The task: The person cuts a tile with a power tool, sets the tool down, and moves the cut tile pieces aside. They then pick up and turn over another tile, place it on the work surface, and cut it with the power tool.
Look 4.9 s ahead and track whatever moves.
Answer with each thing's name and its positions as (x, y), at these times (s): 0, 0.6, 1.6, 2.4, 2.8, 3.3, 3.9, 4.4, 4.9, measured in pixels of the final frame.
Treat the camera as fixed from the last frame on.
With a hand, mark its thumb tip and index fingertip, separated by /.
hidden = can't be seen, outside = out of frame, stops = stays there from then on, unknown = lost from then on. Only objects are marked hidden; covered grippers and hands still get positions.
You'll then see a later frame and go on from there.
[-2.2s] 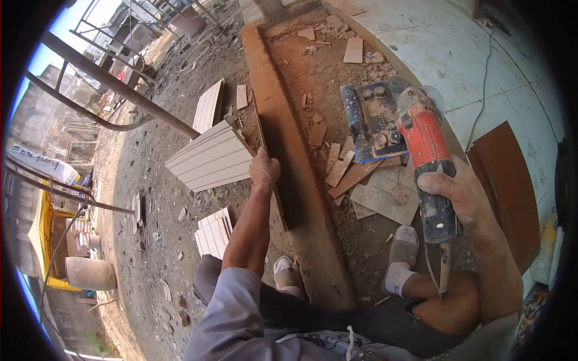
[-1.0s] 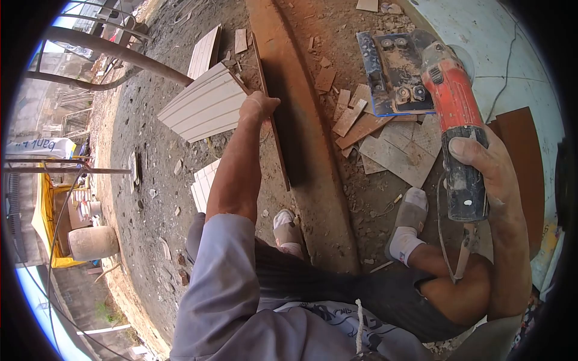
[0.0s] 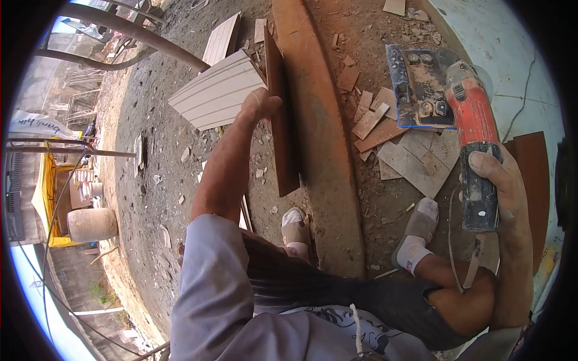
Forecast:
red angle grinder with guide plate: (470, 117) (459, 116) (434, 136) (417, 145) (416, 147) (411, 155) (412, 147) (408, 144) (411, 151)
white striped tile with brown back: (282, 113) (240, 139) (217, 183) (200, 198) (208, 203) (205, 209) (212, 168) (200, 203) (177, 228)
left hand: (274, 101)/(269, 110) (248, 124)/(242, 130) (245, 194)/(245, 189) (231, 198)/(236, 194) (238, 200)/(243, 192) (236, 201)/(241, 194) (238, 154)/(235, 156) (223, 188)/(218, 192) (185, 230)/(184, 233)
right hand: (480, 154)/(471, 153) (468, 150)/(461, 148) (451, 165)/(447, 173) (433, 175)/(435, 179) (435, 174)/(432, 184) (429, 179)/(426, 188) (426, 182)/(428, 183) (423, 174)/(422, 183) (428, 181)/(427, 192)

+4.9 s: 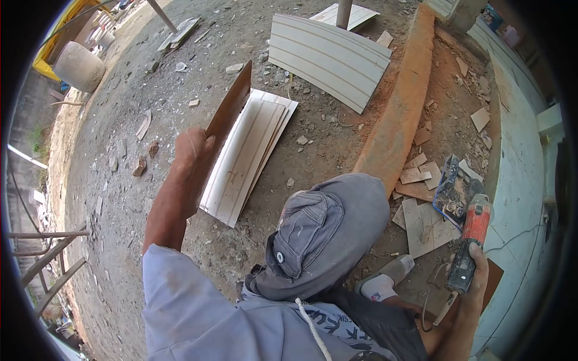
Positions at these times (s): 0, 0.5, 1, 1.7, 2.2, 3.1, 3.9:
red angle grinder with guide plate: (474, 224) (475, 227) (464, 230) (495, 219) (485, 212) (479, 202) (488, 209)
white striped tile with brown back: (221, 131) (234, 138) (239, 149) (257, 130) stops
white striped tile with brown back: (330, 61) (330, 61) (330, 61) (330, 61) (330, 60) (325, 64) (294, 91)
left hand: (213, 138)/(204, 140) (236, 152)/(232, 145) (263, 160)/(249, 144) (363, 53)/(354, 42) (370, 58)/(364, 49) (364, 49)/(356, 48) (287, 63)/(282, 64)
right hand: (476, 243)/(464, 249) (476, 245)/(468, 248) (464, 250)/(454, 250) (494, 243)/(481, 239) (486, 232)/(473, 232) (480, 222)/(467, 223) (486, 232)/(475, 232)

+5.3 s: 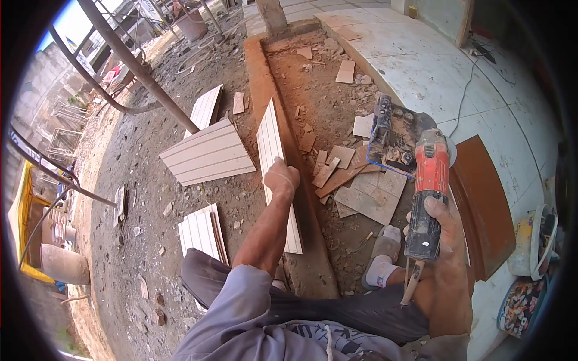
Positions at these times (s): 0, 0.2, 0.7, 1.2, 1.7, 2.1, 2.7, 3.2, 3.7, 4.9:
red angle grinder with guide plate: (430, 171) (424, 165) (417, 163) (402, 171) (386, 167) (372, 153) (324, 127) (316, 118) (311, 112) (308, 105)
white striped tile with brown back: (278, 176) (285, 182) (287, 187) (293, 184) (296, 174) (296, 173) (296, 173) (296, 175) (295, 177) (279, 177)
left hand: (286, 170)/(279, 167) (310, 175)/(297, 164) (263, 209)/(249, 220) (272, 209)/(268, 221) (268, 193)/(266, 204) (271, 191)/(263, 198) (274, 178)/(265, 187) stops
right hand: (431, 201)/(424, 188) (426, 197)/(420, 192) (421, 195)/(415, 189) (401, 206)/(401, 196) (386, 200)/(387, 190) (368, 184)/(374, 177) (321, 144)/(331, 142) (314, 131)/(322, 131) (310, 125)/(316, 126) (304, 123)/(315, 122)

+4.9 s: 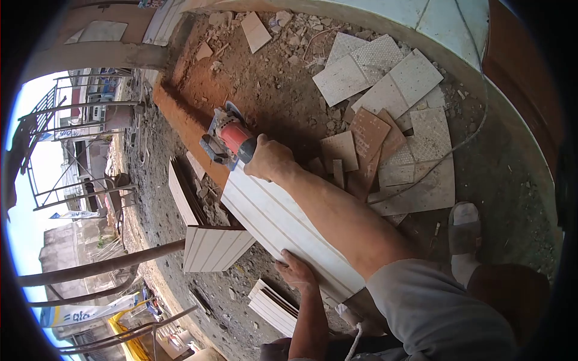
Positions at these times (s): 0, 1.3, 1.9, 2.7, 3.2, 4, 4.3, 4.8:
right hand: (251, 168)/(265, 145) (256, 171)/(267, 147) (256, 172)/(269, 149) (258, 173)/(270, 151) stops

